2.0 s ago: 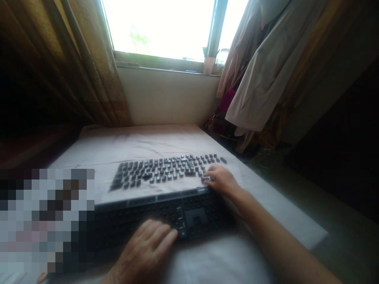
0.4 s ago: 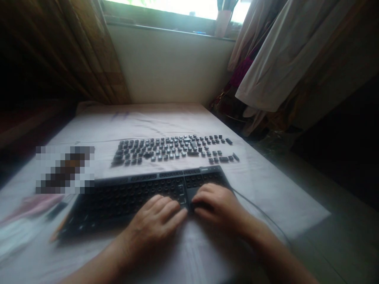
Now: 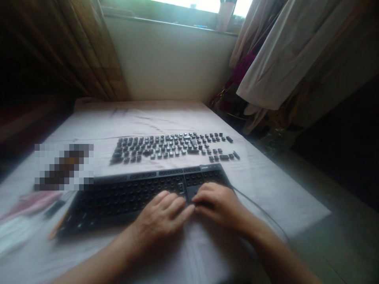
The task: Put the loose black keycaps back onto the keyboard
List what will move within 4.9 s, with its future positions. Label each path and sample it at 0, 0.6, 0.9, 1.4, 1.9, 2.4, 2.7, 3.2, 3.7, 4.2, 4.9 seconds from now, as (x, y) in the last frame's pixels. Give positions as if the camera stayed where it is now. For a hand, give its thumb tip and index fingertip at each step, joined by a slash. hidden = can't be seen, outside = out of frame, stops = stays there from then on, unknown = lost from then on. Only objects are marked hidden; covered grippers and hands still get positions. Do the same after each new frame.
small black keycap: (211, 159) (211, 159) (211, 159) (211, 159) (211, 159) (211, 159) (211, 159) (212, 156) (201, 196) (200, 202) (201, 202)
left hand: (185, 217)/(193, 209) (184, 215)/(194, 208) (185, 215)/(193, 209) (186, 216)/(192, 210) (184, 216)/(192, 210) (184, 214)/(192, 208) (183, 214)/(192, 209) (180, 213)/(193, 208) (182, 214)/(193, 209) (185, 216)/(196, 210) (191, 215)/(201, 207)
right hand: (196, 205)/(193, 204) (202, 205)/(195, 204) (202, 206)/(195, 204) (200, 207)/(195, 206) (200, 205)/(195, 208) (219, 154)/(216, 154) (216, 158)/(211, 156) (213, 158)/(210, 157) (206, 197)/(202, 194) (205, 204)/(201, 201) (205, 204)/(199, 201)

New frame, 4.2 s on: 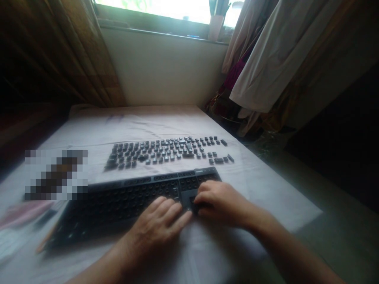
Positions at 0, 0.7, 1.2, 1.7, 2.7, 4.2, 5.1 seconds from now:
left hand: (179, 222)/(191, 215) (186, 220)/(196, 212) (186, 220)/(197, 212) (186, 219)/(195, 213) (186, 220)/(196, 212) (181, 218)/(195, 213) (183, 211)/(188, 205)
right hand: (201, 209)/(196, 206) (200, 209)/(194, 205) (199, 208)/(195, 208) (199, 207)/(196, 211) (200, 206)/(195, 210) (216, 185)/(210, 187) (219, 154)/(218, 154)

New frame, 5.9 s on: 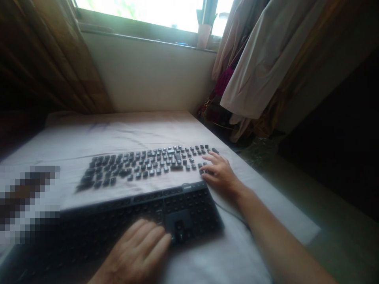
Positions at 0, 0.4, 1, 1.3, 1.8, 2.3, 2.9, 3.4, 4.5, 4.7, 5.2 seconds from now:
small black keycap: (201, 172) (200, 173) (188, 234) (188, 233) (189, 234) stops
left hand: (162, 246)/(170, 241) (164, 248)/(172, 241) (170, 255)/(184, 243) (172, 252)/(187, 240) (173, 253)/(188, 238) (172, 252)/(189, 238) (173, 252)/(188, 239) (174, 252)/(188, 239) (175, 254)/(188, 239) (174, 253)/(188, 238) (176, 250)/(187, 237)
right hand: (203, 174)/(200, 172) (202, 176)/(199, 173) (193, 235)/(189, 232) (192, 235)/(188, 232) (192, 236)/(187, 233) (192, 236)/(187, 233) (200, 235)/(192, 238) (200, 235)/(193, 240) stops

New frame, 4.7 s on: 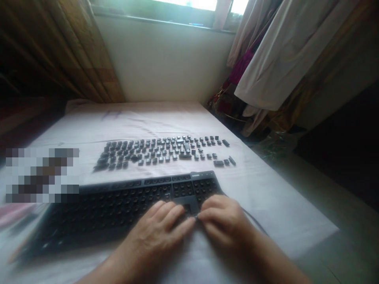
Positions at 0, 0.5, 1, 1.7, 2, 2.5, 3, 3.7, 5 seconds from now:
wide black keycap: (219, 163) (219, 163) (219, 163) (219, 163) (219, 163) (218, 162) (224, 157) (214, 206) (211, 214)
left hand: (181, 232)/(195, 220) (183, 230)/(193, 219) (182, 228)/(192, 219) (181, 228)/(193, 219) (179, 226)/(191, 218) (181, 227)/(193, 218) (177, 227)/(192, 218) (178, 227)/(192, 220) (196, 232)/(207, 219)
right hand: (206, 219)/(199, 223) (206, 218)/(200, 224) (237, 158)/(230, 158) (222, 166)/(218, 160) (221, 166)/(217, 161) (220, 164)/(217, 161) (225, 160)/(222, 158) (216, 208)/(212, 203) (213, 214)/(209, 213)

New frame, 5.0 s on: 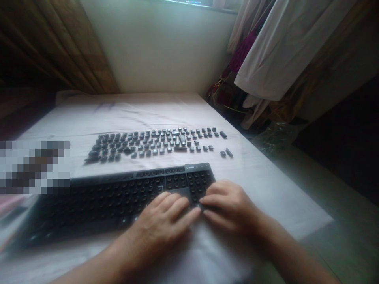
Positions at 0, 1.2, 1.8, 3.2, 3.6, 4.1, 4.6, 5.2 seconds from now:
left hand: (187, 224)/(199, 211) (185, 220)/(198, 211) (189, 220)/(198, 210) (187, 220)/(198, 211) (187, 221)/(197, 211) (188, 222)/(197, 212) (187, 220)/(198, 211) (186, 216)/(196, 208)
right hand: (206, 206)/(201, 205) (205, 207)/(200, 204) (204, 207)/(199, 204) (210, 205)/(200, 202) (211, 204)/(200, 202) (211, 202)/(201, 202) (227, 161)/(220, 162) (226, 156)/(221, 150)

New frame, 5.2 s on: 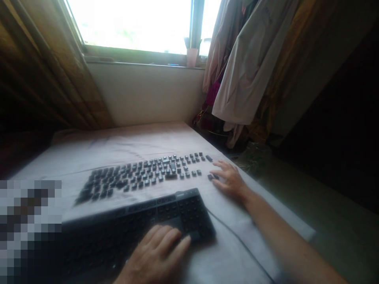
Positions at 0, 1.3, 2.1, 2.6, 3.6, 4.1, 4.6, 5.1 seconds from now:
small black keycap: (210, 177) (209, 183) (204, 230) stops
left hand: (179, 250)/(189, 239) (175, 250)/(190, 241) (180, 252)/(193, 241) (195, 250)/(203, 239) (194, 247)/(203, 235) (194, 247)/(203, 235) (194, 248)/(200, 237) (195, 250)/(204, 239)
right hand: (214, 179)/(209, 174) (211, 187)/(207, 183) (207, 233)/(203, 230) (204, 233)/(202, 230) (206, 230)/(203, 231) (206, 230)/(202, 231) (208, 231)/(203, 230) (208, 233)/(206, 236)

